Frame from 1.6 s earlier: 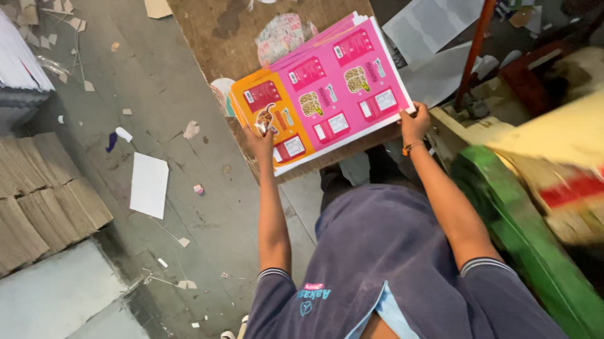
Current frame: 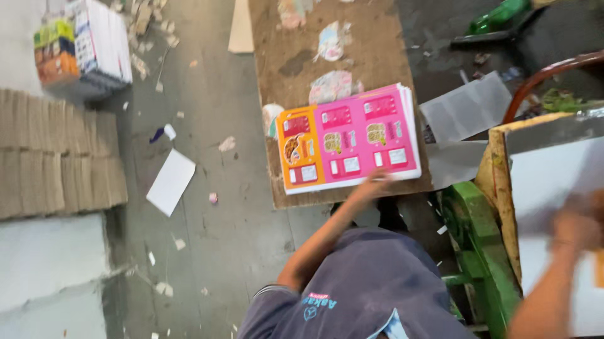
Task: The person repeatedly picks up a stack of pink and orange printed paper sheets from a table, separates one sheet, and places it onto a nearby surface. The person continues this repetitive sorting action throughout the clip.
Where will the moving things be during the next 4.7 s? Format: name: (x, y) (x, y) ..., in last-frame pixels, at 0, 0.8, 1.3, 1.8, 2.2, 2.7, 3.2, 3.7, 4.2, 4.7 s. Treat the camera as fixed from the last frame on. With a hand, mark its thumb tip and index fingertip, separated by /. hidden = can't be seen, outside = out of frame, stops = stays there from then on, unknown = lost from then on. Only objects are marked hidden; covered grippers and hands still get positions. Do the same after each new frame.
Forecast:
pink and orange printed sheet: (598, 264) (349, 151) (350, 149) (350, 149) (331, 146) (331, 146) hidden hidden hidden hidden
pink and orange printed sheet: hidden hidden hidden hidden outside (455, 141) (342, 145) (344, 145) (344, 148) (349, 148)
left hand: (398, 177)/(393, 165) (297, 142)/(288, 130) (320, 119)/(301, 103) (401, 111)/(386, 92) (447, 170)/(445, 162) (376, 138)/(368, 132) (289, 144)/(268, 131) (311, 200)/(281, 173) (310, 199)/(281, 173) (364, 195)/(347, 176)
right hand: (543, 178)/(582, 173) (430, 160)/(413, 159) (402, 178)/(407, 184) (385, 168)/(377, 179) outside (489, 230)/(465, 224) (412, 150)/(420, 149) (396, 182)/(421, 148) (409, 204)/(427, 172) outside

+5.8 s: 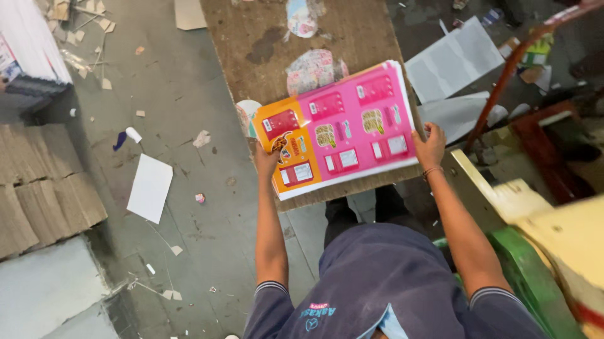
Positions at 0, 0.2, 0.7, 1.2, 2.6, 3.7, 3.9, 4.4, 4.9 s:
pink and orange printed sheet: (334, 132) (337, 135) (338, 134) (346, 140) hidden hidden hidden hidden hidden
pink and orange printed sheet: hidden hidden hidden outside (340, 133) (342, 136) (342, 136) (342, 136) hidden
pink and orange printed sheet: hidden hidden hidden hidden hidden outside (594, 120) (376, 152) (340, 137)
left hand: (281, 142)/(269, 128) (274, 139)/(253, 132) (289, 137)/(256, 132) (445, 187)/(440, 167) (308, 188)/(266, 176) (315, 184)/(291, 167) (416, 170)/(408, 150) (304, 167)/(298, 156) (275, 128)/(253, 115)
right hand: (408, 124)/(425, 114) (392, 123)/(412, 109) (412, 119)/(427, 107) outside (397, 160)/(425, 135) outside (514, 170)/(533, 157) (479, 166)/(451, 155) (405, 153)/(407, 152)

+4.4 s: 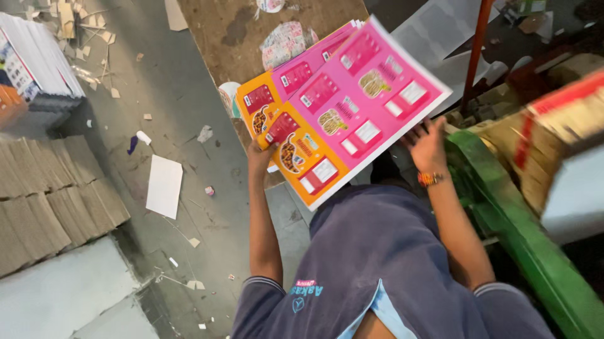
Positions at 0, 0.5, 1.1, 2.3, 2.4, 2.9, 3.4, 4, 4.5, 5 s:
pink and orange printed sheet: (347, 115) (312, 105) (317, 102) hidden hidden hidden hidden hidden hidden hidden
pink and orange printed sheet: hidden hidden hidden (344, 103) (323, 102) (302, 105) (316, 107) (316, 107) (316, 107) hidden
pink and orange printed sheet: hidden hidden hidden hidden hidden hidden hidden outside (429, 89) (322, 102)
left hand: (281, 137)/(274, 127) (251, 103)/(229, 93) (359, 44)/(341, 26) (278, 124)/(263, 111) (265, 126)/(248, 115) (264, 127)/(232, 125) (316, 128)/(297, 111) (360, 145)/(360, 115) (361, 111)/(364, 99) (261, 107)/(248, 105)
right hand: (443, 113)/(421, 108) (377, 112)/(380, 112) (351, 113)/(351, 126) (459, 116)/(431, 104) (424, 94)/(409, 86) (371, 108)/(391, 91) (393, 147)/(403, 125) outside (474, 158)/(455, 153) (409, 98)/(416, 97)

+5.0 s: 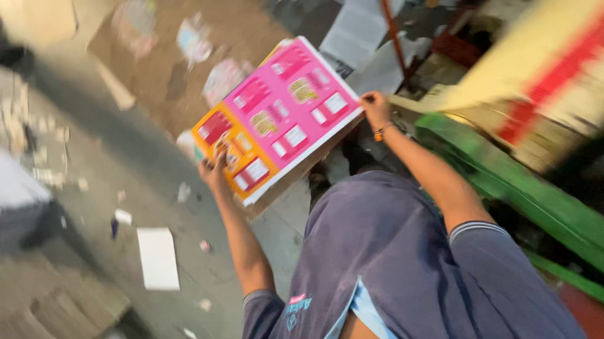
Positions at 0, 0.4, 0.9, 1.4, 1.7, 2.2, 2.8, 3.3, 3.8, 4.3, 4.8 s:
pink and orange printed sheet: hidden hidden hidden (576, 40) (397, 31) (278, 121) (269, 124) (275, 128) (275, 128) (275, 128) hidden
pink and orange printed sheet: hidden hidden hidden hidden (531, 1) hidden hidden hidden (598, 16) (327, 73) (262, 120)
left hand: (220, 143)/(208, 146) (241, 153)/(212, 151) (294, 159)/(284, 138) (375, 117)/(361, 101) (338, 93)/(330, 85) (224, 147)/(210, 145) (223, 144)/(195, 152) (310, 129)/(290, 113) (407, 113)/(393, 91) (283, 123)/(282, 117) (227, 156)/(196, 168)
right hand: (351, 86)/(357, 84) (330, 87)/(335, 84) (375, 98)/(380, 90) (517, 29)/(556, 15) (427, 106)/(415, 112) (337, 79)/(344, 68) (316, 103)/(330, 84) (371, 120)/(374, 99) (522, 15)/outside (416, 88)/(402, 96) (328, 88)/(332, 78)

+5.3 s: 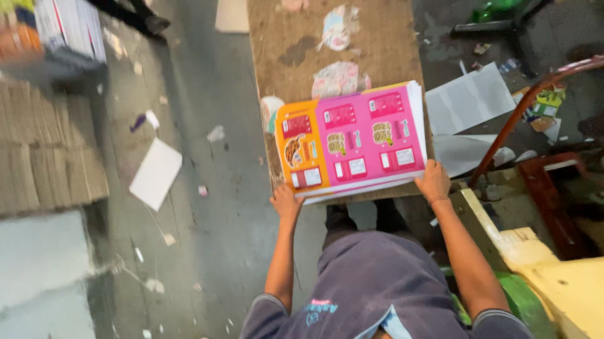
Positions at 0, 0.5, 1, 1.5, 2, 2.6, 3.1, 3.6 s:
pink and orange printed sheet: hidden hidden hidden (420, 168) (359, 147) (347, 145) (346, 142) (354, 151)
left hand: (310, 193)/(284, 175) (310, 198)/(282, 175) (399, 195)/(388, 176) (325, 154)/(326, 146) (298, 150)/(272, 141) (315, 200)/(294, 175) (298, 194)/(282, 165) (390, 184)/(385, 163)
right hand: (408, 174)/(426, 154) (444, 212)/(466, 182) unknown

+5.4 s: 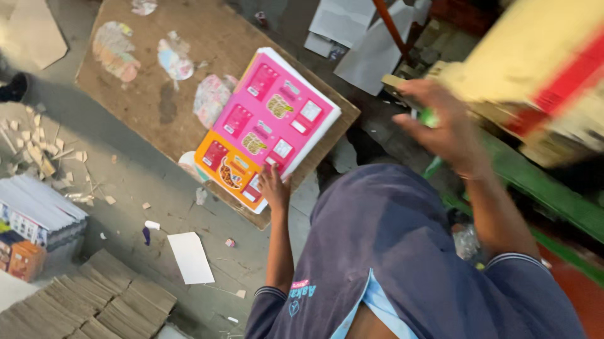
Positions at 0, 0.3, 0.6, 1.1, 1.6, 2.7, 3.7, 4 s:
pink and orange printed sheet: hidden (601, 18) (409, 38) (268, 124) (260, 134) (265, 141) hidden hidden
pink and orange printed sheet: hidden hidden hidden hidden hidden (569, 31) (257, 141) (262, 137)
left hand: (293, 173)/(274, 161) (305, 171)/(282, 151) (350, 100)/(339, 87) (247, 176)/(239, 178) (251, 181)/(225, 196) (366, 141)/(359, 118) (219, 171)/(202, 170) (226, 169)/(211, 169)
right hand: (404, 119)/(413, 91) outside (416, 75)/(415, 59) (354, 80)/(361, 77) (329, 101)/(337, 86) outside (322, 86)/(326, 86) (313, 92)/(321, 83)

